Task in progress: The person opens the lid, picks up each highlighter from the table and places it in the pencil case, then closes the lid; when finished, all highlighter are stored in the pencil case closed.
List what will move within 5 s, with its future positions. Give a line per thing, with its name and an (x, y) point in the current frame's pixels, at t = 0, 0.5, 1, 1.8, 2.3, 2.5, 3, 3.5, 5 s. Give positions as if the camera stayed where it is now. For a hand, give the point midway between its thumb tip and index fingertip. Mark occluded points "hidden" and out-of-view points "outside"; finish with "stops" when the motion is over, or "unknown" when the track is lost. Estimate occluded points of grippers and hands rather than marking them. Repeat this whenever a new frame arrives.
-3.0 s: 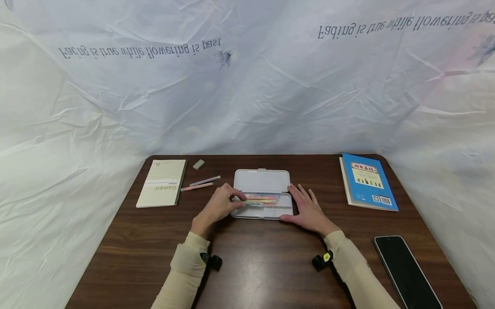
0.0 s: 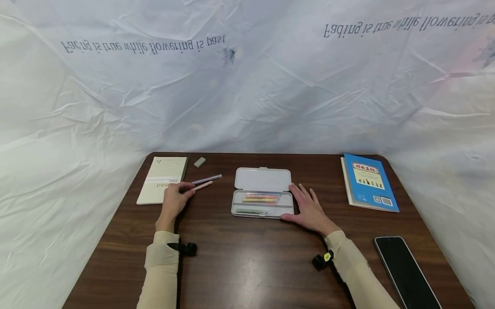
pink highlighter: (198, 187) (201, 186) (220, 188) (252, 205) stops
lavender highlighter: (207, 179) (207, 179) (207, 179) (207, 179) (207, 179) (207, 179) (207, 179) (206, 179) (222, 185)
left hand: (193, 189) (196, 187) (218, 189) (250, 204) (252, 206) (253, 207) (248, 202) (203, 181) (216, 186)

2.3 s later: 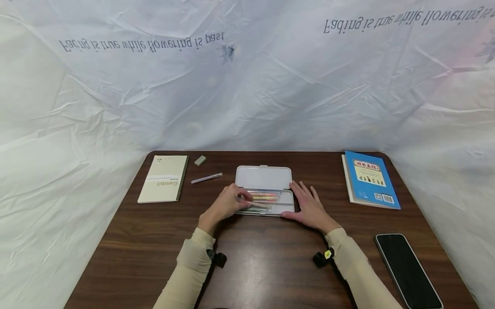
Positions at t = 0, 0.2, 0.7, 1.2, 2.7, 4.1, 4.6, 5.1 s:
lavender highlighter: (207, 178) (207, 178) (207, 178) (206, 178) (222, 183) (254, 206) stops
left hand: (253, 205) (253, 206) (249, 200) (203, 180) (217, 185) (249, 204) (247, 198) (239, 163)

